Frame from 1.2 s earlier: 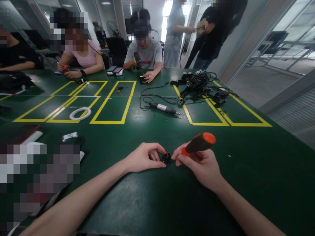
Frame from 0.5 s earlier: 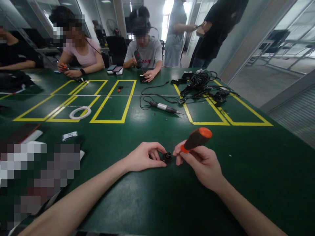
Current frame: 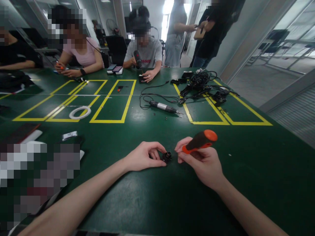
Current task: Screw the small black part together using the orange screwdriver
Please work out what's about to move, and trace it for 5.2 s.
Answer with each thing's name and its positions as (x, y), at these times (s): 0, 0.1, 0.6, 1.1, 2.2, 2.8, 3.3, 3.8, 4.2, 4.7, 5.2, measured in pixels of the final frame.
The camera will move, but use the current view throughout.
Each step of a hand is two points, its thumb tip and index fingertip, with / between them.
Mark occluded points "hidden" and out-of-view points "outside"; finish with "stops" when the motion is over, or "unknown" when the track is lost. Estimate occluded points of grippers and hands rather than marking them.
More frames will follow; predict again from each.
orange and black screwdriver: (196, 142) (194, 139) (198, 144) (190, 142) (196, 140) (196, 146) (196, 142) (198, 142) (193, 140) stops
right hand: (175, 152)/(179, 157) (178, 150)/(177, 155) (175, 154)/(179, 155) (180, 153)/(177, 156) (181, 149)/(177, 150) (179, 154)/(178, 157) (179, 151)/(178, 154) (178, 151)/(180, 153) (180, 151)/(175, 153) stops

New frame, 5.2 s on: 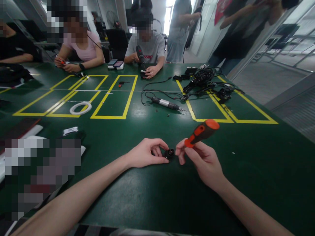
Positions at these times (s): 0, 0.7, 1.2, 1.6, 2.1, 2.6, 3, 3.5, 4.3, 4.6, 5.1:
orange and black screwdriver: (198, 134) (198, 148) (200, 143) (200, 131) (197, 134) (195, 138) (192, 141) (198, 133) (200, 143) (199, 136) (202, 134)
right hand: (185, 147)/(178, 149) (181, 152)/(180, 150) (181, 152)/(180, 151) (184, 146)/(178, 144) (184, 147)/(178, 149) (182, 149)/(177, 153) (181, 151)/(178, 153) (184, 145)/(176, 150) (181, 153)/(181, 152) (184, 146)/(178, 152) (186, 145)/(179, 152)

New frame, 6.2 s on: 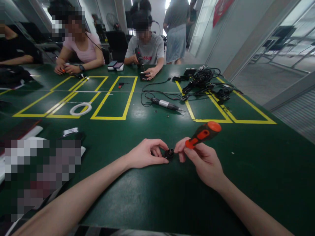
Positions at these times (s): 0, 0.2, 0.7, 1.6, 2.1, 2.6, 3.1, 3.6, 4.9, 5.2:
right hand: (184, 146)/(178, 154) (184, 149)/(178, 148) (182, 150)/(177, 152) (180, 151)/(177, 154) (179, 149)/(183, 154) (182, 147)/(179, 146) (180, 149)/(182, 153) (181, 150)/(183, 149) (182, 147)/(180, 145) (179, 148)/(181, 153)

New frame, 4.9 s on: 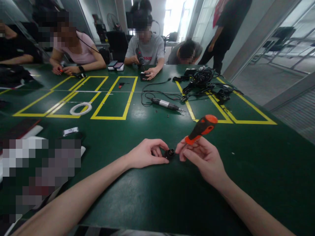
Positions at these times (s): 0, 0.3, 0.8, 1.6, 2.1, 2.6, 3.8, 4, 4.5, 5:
orange and black screwdriver: (198, 130) (202, 139) (205, 139) (198, 131) (204, 142) (199, 133) (201, 134) (202, 141) (198, 142) (205, 142)
right hand: (183, 147)/(181, 145) (180, 148)/(181, 153) (182, 148)/(183, 152) (184, 144)/(179, 150) (181, 150)/(180, 155) (184, 145)/(177, 148) (184, 147)/(178, 147) (181, 149)/(181, 154) (180, 151)/(179, 154) (180, 149)/(182, 157)

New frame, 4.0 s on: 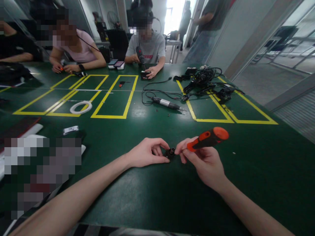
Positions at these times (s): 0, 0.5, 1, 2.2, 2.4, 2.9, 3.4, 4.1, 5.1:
orange and black screwdriver: (203, 140) (199, 142) (206, 141) (203, 134) (206, 136) (203, 137) (204, 133) (201, 136) (201, 137)
right hand: (182, 148)/(182, 153) (181, 150)/(180, 154) (181, 149)/(183, 156) (186, 145)/(181, 150) (186, 148)/(181, 146) (187, 147)/(180, 148) (186, 146)/(180, 148) (182, 146)/(179, 150) (183, 146)/(180, 151)

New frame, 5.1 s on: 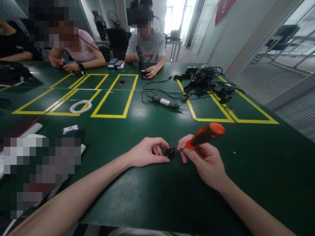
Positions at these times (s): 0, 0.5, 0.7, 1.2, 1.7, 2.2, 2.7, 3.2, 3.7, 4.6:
orange and black screwdriver: (201, 136) (208, 145) (201, 146) (202, 130) (200, 133) (199, 133) (201, 140) (205, 139) (202, 136) (202, 139)
right hand: (183, 146)/(180, 150) (180, 150)/(184, 156) (178, 153)/(181, 156) (184, 147)/(179, 147) (186, 145)/(179, 149) (183, 145)/(178, 151) (180, 149)/(179, 153) (184, 147)/(182, 153) (185, 147)/(181, 152) (185, 149)/(180, 147)

